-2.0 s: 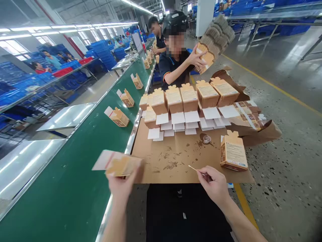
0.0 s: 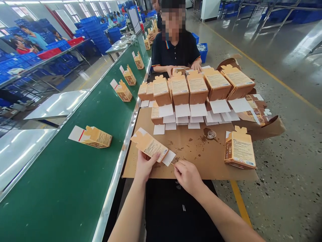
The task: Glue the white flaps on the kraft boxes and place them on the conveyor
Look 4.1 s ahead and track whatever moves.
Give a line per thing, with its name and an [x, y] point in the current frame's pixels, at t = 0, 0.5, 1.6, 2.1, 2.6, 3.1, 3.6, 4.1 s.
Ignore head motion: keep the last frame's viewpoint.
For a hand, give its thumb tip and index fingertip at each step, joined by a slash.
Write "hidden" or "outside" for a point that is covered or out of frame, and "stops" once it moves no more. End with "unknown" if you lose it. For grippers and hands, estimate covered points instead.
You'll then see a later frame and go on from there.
cotton swab: [174, 165] [187, 163] [191, 162] [197, 165] [203, 168] [205, 165] [212, 133] [211, 134]
kraft box with white flaps: [150, 145] [164, 153] [92, 152] [94, 141] stops
kraft box with white flaps: [162, 90] [162, 90] [162, 90] [154, 101] [149, 108] [140, 145] [144, 146] [148, 147]
left hand: [159, 152]/[150, 147] [168, 160]/[156, 151] [109, 154]/[90, 157] unknown
right hand: [178, 165]/[177, 176] [193, 165]/[191, 174] [198, 165]/[198, 174] unknown

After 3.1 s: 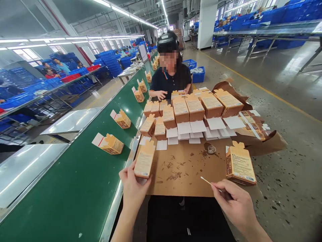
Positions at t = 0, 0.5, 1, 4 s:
cotton swab: [207, 181] [212, 148] [212, 149] [203, 190]
kraft box with white flaps: [145, 160] [148, 161] [152, 162] [129, 114]
kraft box with white flaps: [148, 125] [148, 125] [148, 125] [143, 144]
right hand: [213, 184]/[213, 194] [217, 148]/[218, 154] [214, 153]/[215, 161] [209, 196]/[208, 203]

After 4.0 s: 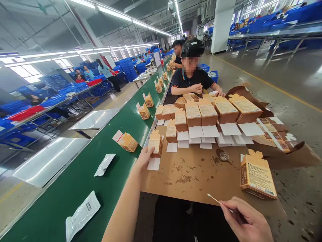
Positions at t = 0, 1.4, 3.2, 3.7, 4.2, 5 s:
cotton swab: [214, 199] [205, 196] [224, 180] [224, 155] [228, 155] [191, 183]
kraft box with white flaps: [155, 145] [176, 175] [147, 119] stops
kraft box with white flaps: [172, 131] [172, 131] hidden [151, 157] [165, 160] [168, 164]
left hand: [154, 146]/[153, 147] [181, 186]/[165, 177] unknown
right hand: [221, 206]/[220, 214] [211, 199]/[212, 213] [231, 183]/[228, 191] [228, 157]/[229, 164] [234, 155]/[234, 163] [196, 186]/[194, 195]

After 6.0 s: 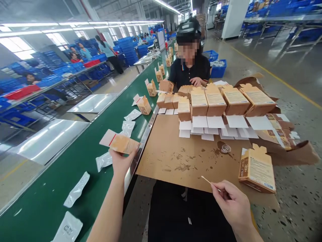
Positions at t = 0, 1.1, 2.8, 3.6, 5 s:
cotton swab: [207, 180] [222, 190] [206, 182] [211, 184] [198, 176]
kraft box with white flaps: [124, 145] [145, 106] stops
kraft box with white flaps: [162, 99] hidden hidden [122, 139] [122, 139]
kraft box with white flaps: hidden hidden [161, 117] [162, 119] [172, 157]
right hand: [210, 183]/[211, 193] [227, 193]/[225, 203] [211, 186]/[212, 198] [216, 188]/[216, 199] [202, 179]/[202, 191]

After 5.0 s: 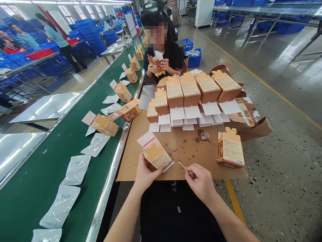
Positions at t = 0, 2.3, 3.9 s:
cotton swab: [183, 166] [198, 176] [172, 169]
kraft box with white flaps: [156, 153] [104, 107] [104, 107]
kraft box with white flaps: [131, 110] [112, 111] [155, 145]
left hand: [164, 165]/[152, 154] [101, 124]/[120, 116] [162, 154]/[155, 148]
right hand: [187, 168]/[188, 179] [204, 181]/[204, 190] [175, 169]/[175, 179]

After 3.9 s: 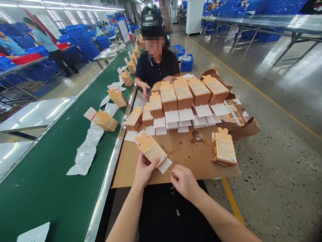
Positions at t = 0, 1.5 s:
cotton swab: [170, 172] [188, 168]
kraft box with white flaps: [151, 149] [84, 168]
left hand: [159, 157]/[151, 152] [103, 168]/[80, 172]
right hand: [172, 172]/[173, 182] [192, 173]/[194, 179]

